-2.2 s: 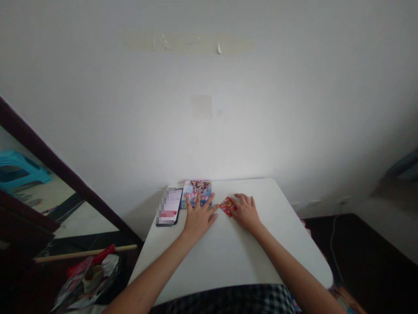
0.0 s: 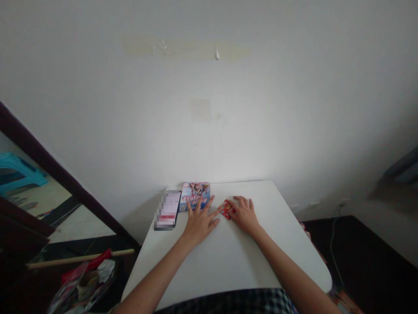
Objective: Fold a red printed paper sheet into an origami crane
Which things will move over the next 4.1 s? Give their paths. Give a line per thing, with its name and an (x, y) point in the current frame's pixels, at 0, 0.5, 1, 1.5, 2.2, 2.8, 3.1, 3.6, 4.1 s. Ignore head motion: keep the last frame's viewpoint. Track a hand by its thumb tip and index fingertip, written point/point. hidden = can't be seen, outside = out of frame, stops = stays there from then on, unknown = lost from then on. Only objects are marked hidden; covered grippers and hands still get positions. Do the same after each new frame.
left hand: (219, 220)/(222, 208) (219, 215)/(222, 205) (219, 214)/(220, 205) (218, 212)/(219, 203) (219, 213)/(220, 205) (221, 214)/(223, 205) (223, 210)/(226, 203) (222, 209)/(223, 201) (224, 212)/(224, 199)

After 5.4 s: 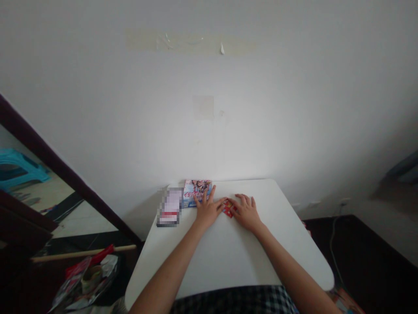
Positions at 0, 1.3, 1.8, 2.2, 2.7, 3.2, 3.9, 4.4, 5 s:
left hand: (224, 206)/(226, 198) (225, 206)/(229, 198) (225, 206)/(227, 198) (226, 207)/(226, 195) (228, 211)/(228, 202) (229, 214)/(228, 203) stops
right hand: (232, 209)/(229, 199) (239, 212)/(236, 205) (242, 214)/(238, 205) (243, 212)/(239, 205) (240, 209)/(238, 205) (241, 207)/(238, 205) (238, 204)/(236, 201) (236, 203)/(234, 202) (232, 201)/(233, 203)

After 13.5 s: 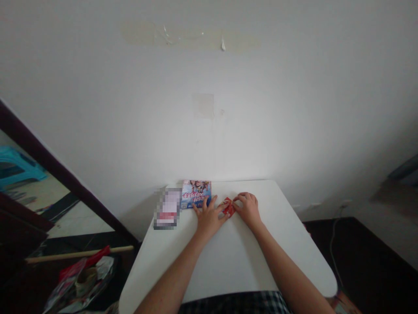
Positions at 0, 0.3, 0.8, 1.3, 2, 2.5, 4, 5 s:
right hand: (234, 203)/(234, 201) (234, 204)/(234, 204) (233, 205)/(233, 204) (234, 205)/(234, 205) (233, 210)/(234, 206) (233, 213)/(234, 205) (233, 212)/(231, 200) (235, 205)/(234, 206)

